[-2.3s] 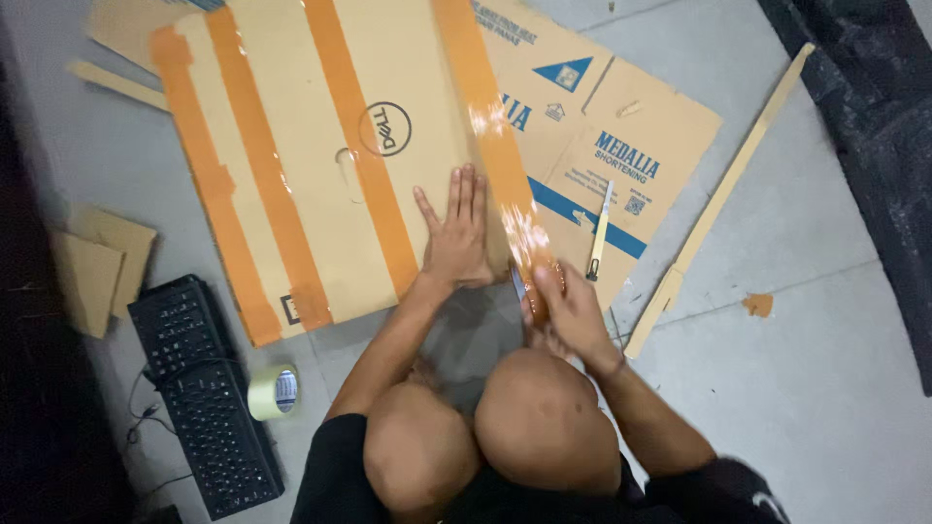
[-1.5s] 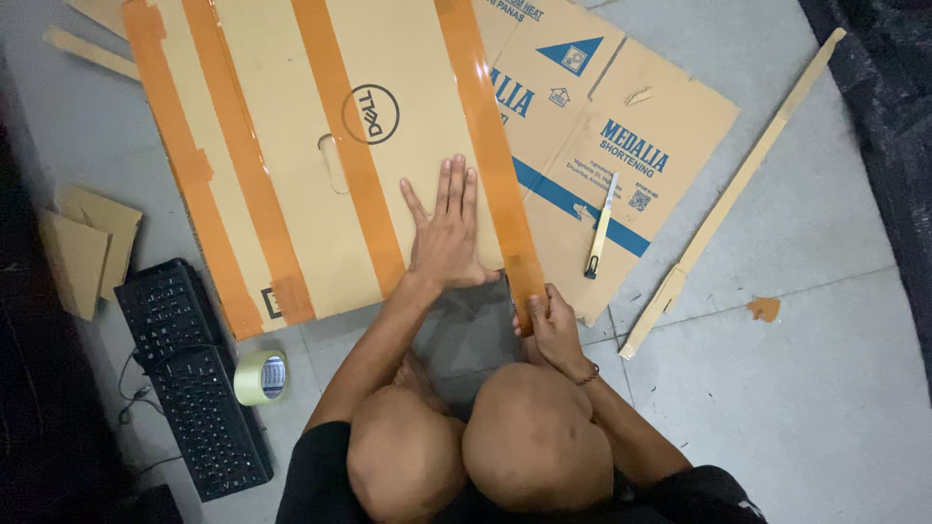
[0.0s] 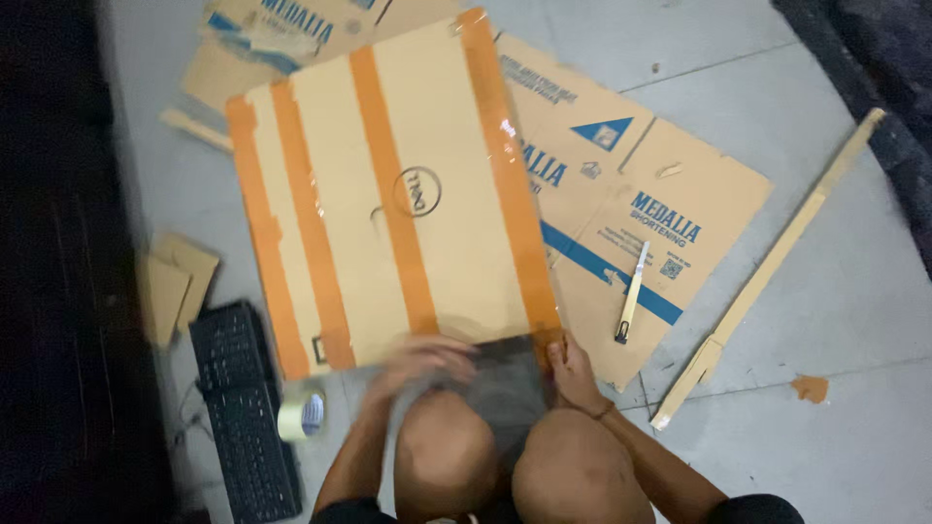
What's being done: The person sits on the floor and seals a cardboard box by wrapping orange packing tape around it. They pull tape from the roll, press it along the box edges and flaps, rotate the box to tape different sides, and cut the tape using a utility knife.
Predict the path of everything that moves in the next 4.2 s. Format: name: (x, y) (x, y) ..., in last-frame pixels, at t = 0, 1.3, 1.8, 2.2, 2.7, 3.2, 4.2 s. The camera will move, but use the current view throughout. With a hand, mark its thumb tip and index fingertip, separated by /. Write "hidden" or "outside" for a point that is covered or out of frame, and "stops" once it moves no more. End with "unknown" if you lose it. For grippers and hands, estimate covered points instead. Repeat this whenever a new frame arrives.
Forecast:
Dell cardboard box with orange tape: (390, 196) (386, 243) (319, 120) (297, 124) stops
orange packing tape roll: (549, 349) (650, 222) (597, 123) (552, 38) (565, 196) (547, 186) (567, 182)
left hand: (425, 370)/(447, 357) (184, 298)/(227, 277) (527, 157)/(467, 40) (529, 73)/outside (527, 108)/outside (516, 108)/(456, 34) (561, 151)/(535, 132)
right hand: (553, 343)/(549, 334) (756, 102)/(633, 73) unknown

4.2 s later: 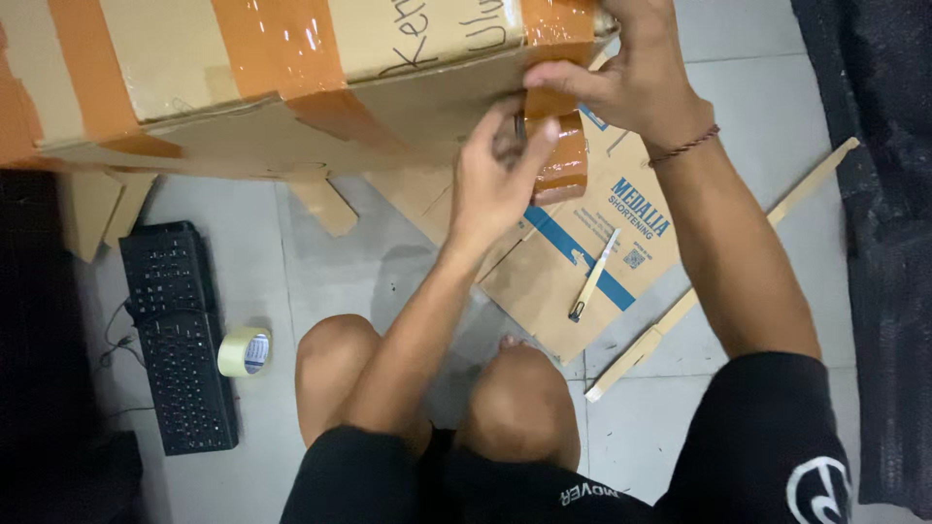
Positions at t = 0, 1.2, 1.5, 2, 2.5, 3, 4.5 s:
Dell cardboard box with orange tape: (299, 65) (348, 101) (412, 196) (401, 176) (387, 149) stops
orange packing tape roll: (553, 157) (717, 91) (602, 26) (564, 25) (549, 50) (531, 360) (520, 355)
left hand: (555, 124)/(531, 96) (62, 101)/(138, 74) (220, 146)/(241, 139) (252, 147)/(214, 116) (494, 321)/(512, 240) (488, 326)/(495, 226) (583, 82)/(564, 54)
right hand: (527, 84)/(556, 0) (681, 72)/(637, 45) (632, 88)/(609, 73) (628, 77)/(599, 55) (566, 38)/(545, 31) (544, 338)/(528, 335) (524, 346)/(516, 341)

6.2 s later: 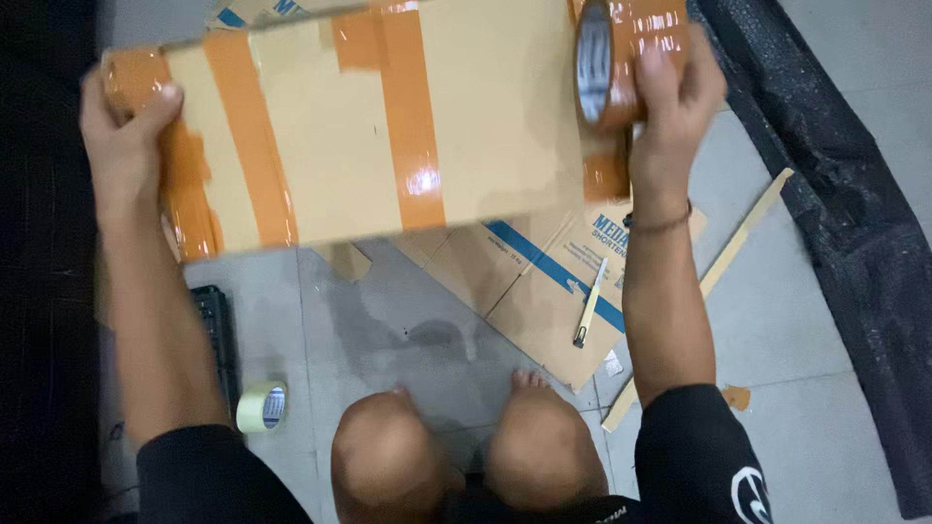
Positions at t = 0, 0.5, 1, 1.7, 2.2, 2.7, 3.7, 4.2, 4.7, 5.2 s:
Dell cardboard box with orange tape: (386, 124) (371, 40) (371, 40) (371, 40) (371, 40) (371, 40) (371, 40) (381, 54) (401, 83) (412, 221)
orange packing tape roll: (629, 58) (602, 106) (550, 154) (564, 134) (556, 126) (548, 128) (491, 230) (319, 405) (318, 378) (323, 351)
yellow utility knife: (590, 306) (590, 306) (590, 306) (590, 306) (590, 306) (642, 225) (613, 197) (576, 282) stops
left hand: (193, 105)/(103, 45) (547, 119)/outside (536, 101)/(486, 54) (559, 86)/(564, 86) (567, 41)/(568, 66) (544, 59)/(561, 73) (496, 194)/(498, 191) (290, 386)/(297, 380) (289, 364)/(291, 354) (257, 352)/(284, 319)
right hand: (672, 73)/(650, 58) (632, 44)/(591, 78) (576, 137)/(554, 140) (543, 46)/outside (626, 154)/(619, 142) (635, 245)/(622, 247) (636, 205)/(634, 199) (542, 23)/outside outside (658, 287)/(687, 225)

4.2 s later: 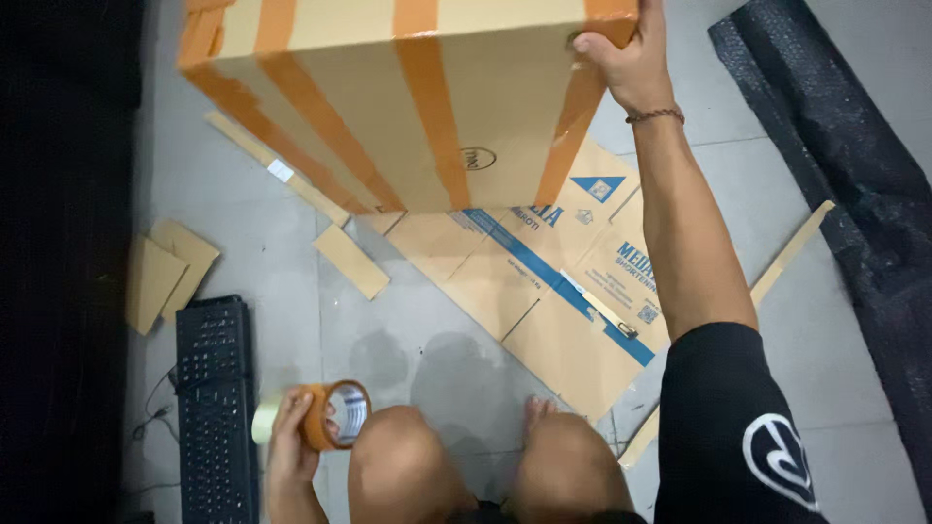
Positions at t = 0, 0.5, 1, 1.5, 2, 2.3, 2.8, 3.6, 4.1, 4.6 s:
Dell cardboard box with orange tape: (415, 87) (431, 111) (435, 249) (432, 264) (459, 223) (466, 208) (445, 204) (453, 203) (430, 211) (430, 211)
orange packing tape roll: (333, 415) (334, 388) (340, 363) (337, 364) (335, 311) (329, 307) (351, 325) (375, 367) (390, 285) (413, 291)
yellow utility knife: (601, 306) (601, 306) (601, 306) (601, 306) (601, 306) (601, 306) (601, 306) (657, 308) hidden hidden
left hand: (306, 395)/(313, 389) (306, 373)/(309, 362) (276, 362)/(304, 329) (292, 337)/(310, 315) (339, 281)/(317, 293) (335, 284)/(320, 295) (372, 288)/(339, 305) (412, 354)/(364, 358) (377, 275)/(382, 270) (435, 300)/(416, 260)
right hand: (574, 48)/outside (639, 6)/outside (686, 322)/(718, 257) (648, 273)/(636, 270) (591, 311)/(606, 276) (614, 306)/(645, 276) (645, 167)/(652, 170) (681, 310)/(683, 303) (393, 278)/(383, 248) (333, 150)/(341, 143)

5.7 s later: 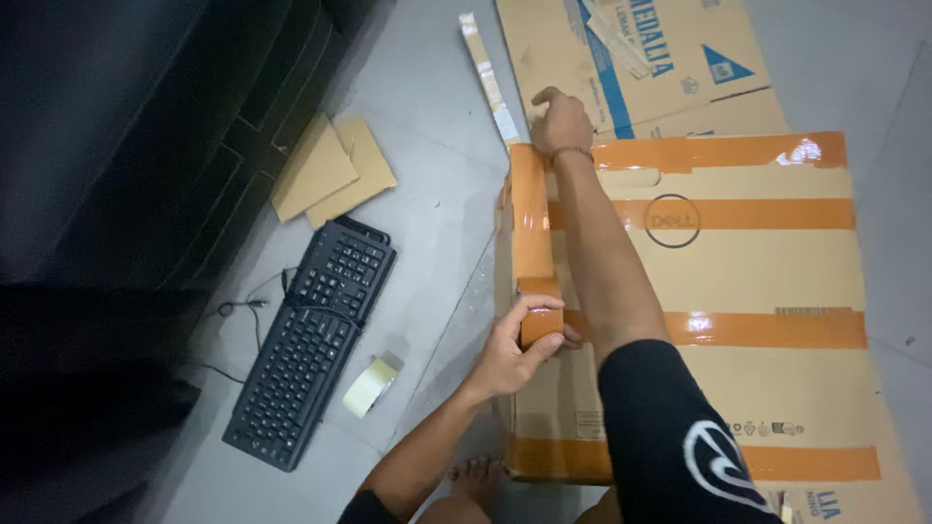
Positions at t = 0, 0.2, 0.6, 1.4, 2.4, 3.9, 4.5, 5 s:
orange packing tape roll: (539, 317) (539, 311) (537, 276) (540, 408) (520, 474) (522, 444) (522, 471) (505, 431)
left hand: (557, 336)/(558, 306) (560, 325)/(560, 296) (557, 293)/(540, 257) (520, 213)/(511, 187) (507, 239)/(485, 208) (523, 428)/(501, 391) (525, 439)/(532, 427) (518, 400)/(519, 379)
right hand: (532, 122)/(531, 109) (511, 128)/(513, 137) (574, 88)/(539, 79) (550, 388)/(532, 393) (525, 460)/(511, 462) (532, 428)/(531, 423) (523, 422)/(534, 377) (542, 413)/(520, 378)

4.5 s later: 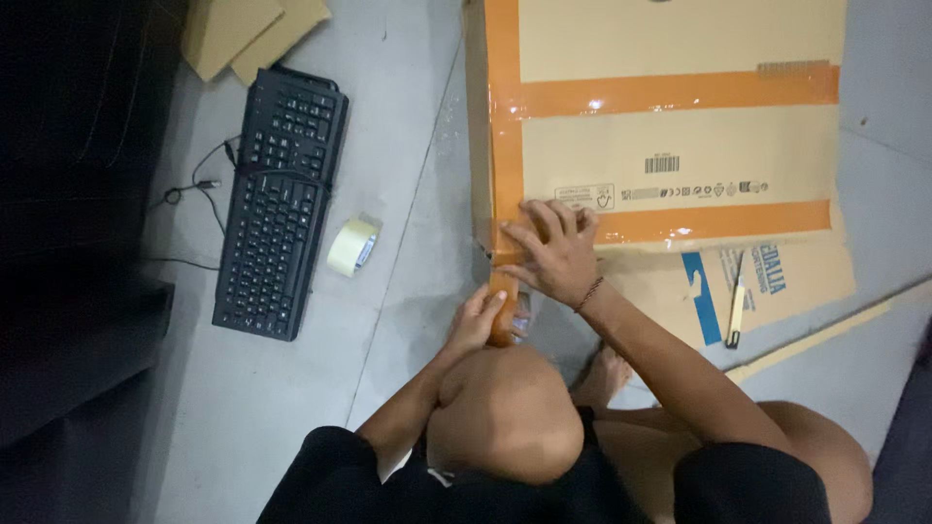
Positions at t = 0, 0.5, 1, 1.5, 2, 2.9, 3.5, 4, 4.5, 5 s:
orange packing tape roll: (505, 317) (486, 287) (485, 278) (482, 277) (492, 284) (476, 279) (571, 252) (616, 202) (622, 179) (600, 165)
yellow utility knife: (735, 304) (735, 304) (723, 287) (678, 308) (616, 297) (696, 291) (696, 291) hidden hidden hidden
left hand: (505, 290)/(510, 280) (494, 256)/(493, 239) (479, 243)/(487, 242) (441, 237)/(474, 239) (484, 267)/(476, 245) (483, 245)/(496, 248) (549, 259)/(557, 228) (633, 223)/(633, 159) (633, 193)/(638, 149) (609, 181)/(602, 141)
right hand: (503, 271)/(509, 227) (519, 260)/(496, 229) (686, 289)/(709, 279) (658, 291)/(703, 296) (640, 310)/(627, 291) (788, 226)/(775, 221) (697, 227)/(730, 180) outside unknown

